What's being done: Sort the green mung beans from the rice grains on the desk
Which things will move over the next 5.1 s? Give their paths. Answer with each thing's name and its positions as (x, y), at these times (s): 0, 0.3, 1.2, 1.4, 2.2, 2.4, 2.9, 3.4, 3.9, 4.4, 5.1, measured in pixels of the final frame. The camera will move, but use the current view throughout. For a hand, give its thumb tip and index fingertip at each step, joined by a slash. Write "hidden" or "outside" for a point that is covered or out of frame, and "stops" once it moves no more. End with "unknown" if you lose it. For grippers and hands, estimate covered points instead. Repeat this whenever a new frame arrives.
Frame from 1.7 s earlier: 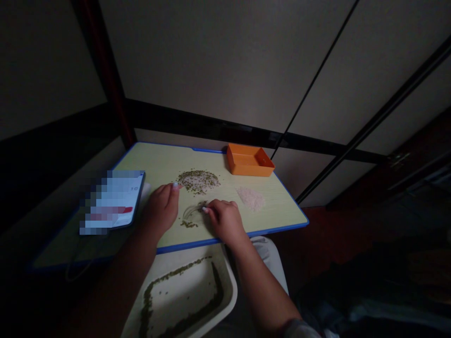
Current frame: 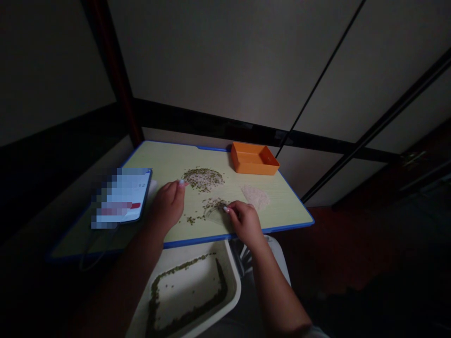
clear plastic protractor: (216, 213) (218, 213) (213, 210) (214, 211) (213, 211) (210, 212) (215, 209) (213, 212) (209, 210) (205, 208) (210, 214)
right hand: (227, 209)/(224, 213) (229, 209)/(226, 213) (224, 204)/(221, 206) (225, 205)/(221, 208) (223, 206)/(221, 209) (220, 208)/(218, 210) (226, 205)/(223, 207) (223, 207)/(221, 210) (220, 204)/(218, 207) (214, 202)/(213, 204) (219, 206)/(217, 208)

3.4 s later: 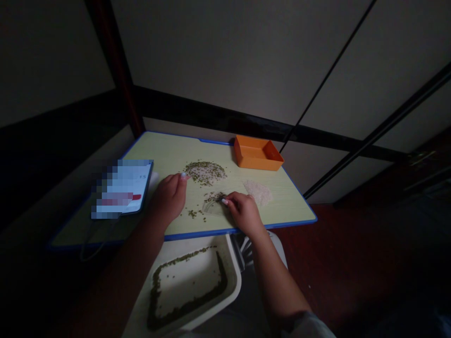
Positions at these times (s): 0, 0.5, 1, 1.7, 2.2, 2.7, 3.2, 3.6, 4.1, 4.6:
right hand: (225, 201)/(223, 204) (221, 198)/(219, 201) (216, 196)/(215, 198) (221, 201)/(218, 202) (218, 199)/(216, 201) (220, 201)/(217, 202) (219, 202)/(216, 204) (225, 201)/(222, 203) (221, 203)/(218, 206) (217, 201)/(215, 204)

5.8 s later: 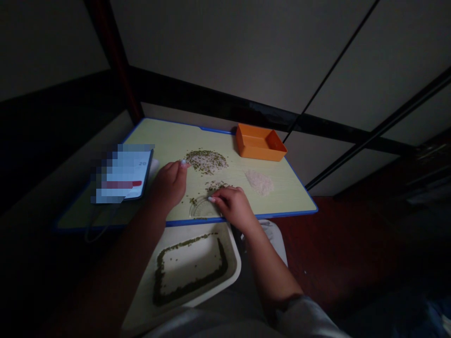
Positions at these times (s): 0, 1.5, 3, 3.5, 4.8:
clear plastic protractor: (202, 207) (181, 216) (221, 173) (207, 187) (227, 194)
right hand: (210, 199)/(209, 202) (181, 230)/(184, 230) (227, 173)/(228, 175) (208, 190)/(212, 191) (237, 190)/(234, 196)

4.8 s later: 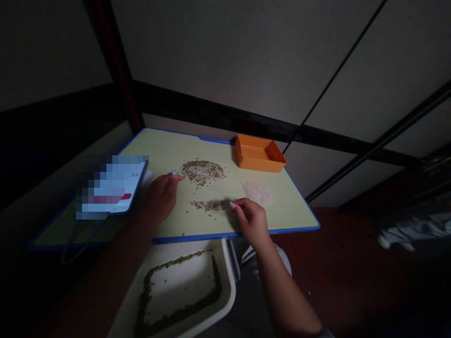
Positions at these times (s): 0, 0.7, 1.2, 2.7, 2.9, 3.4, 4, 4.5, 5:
clear plastic protractor: (223, 207) (220, 208) (219, 206) (214, 209) (211, 208) (215, 205) (206, 204) (213, 208) (208, 207)
right hand: (234, 204)/(230, 210) (230, 203)/(227, 209) (227, 201)/(226, 207) (223, 204)/(221, 208) (220, 204)/(219, 209) (225, 202)/(224, 208) (217, 200)/(215, 205) (223, 204)/(222, 209) (219, 204)/(218, 208)

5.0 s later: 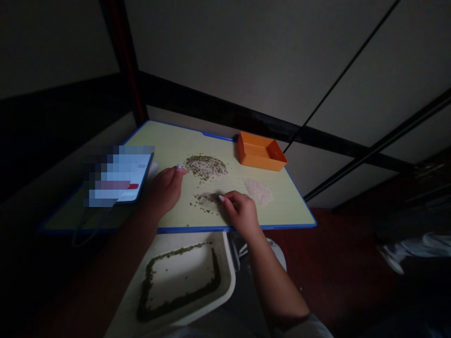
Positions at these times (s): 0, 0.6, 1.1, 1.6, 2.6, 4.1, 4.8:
clear plastic protractor: (211, 201) (217, 199) (215, 199) (215, 200) (210, 199) (201, 201) (196, 209)
right hand: (221, 198)/(220, 203) (226, 196)/(225, 203) (224, 196)/(223, 203) (224, 196)/(222, 203) (221, 195)/(219, 200) (216, 195)/(214, 202) (207, 203)/(207, 211)

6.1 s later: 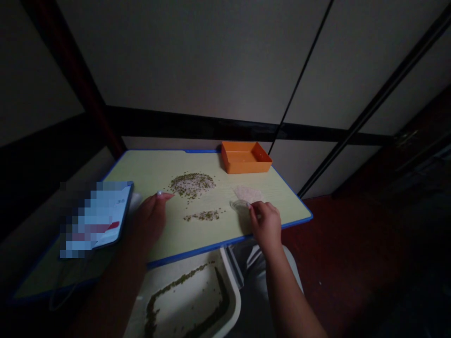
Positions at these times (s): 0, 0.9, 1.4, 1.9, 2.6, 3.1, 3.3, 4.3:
clear plastic protractor: (240, 207) (207, 181) (192, 187) (187, 202) (182, 209) (187, 214) (188, 206) (204, 206)
right hand: (251, 206)/(248, 211) (212, 180)/(212, 183) (198, 185)/(198, 186) (192, 198)/(196, 199) (186, 205)/(191, 206) (192, 211)/(197, 212) (196, 201)/(199, 205) (213, 200)/(216, 205)

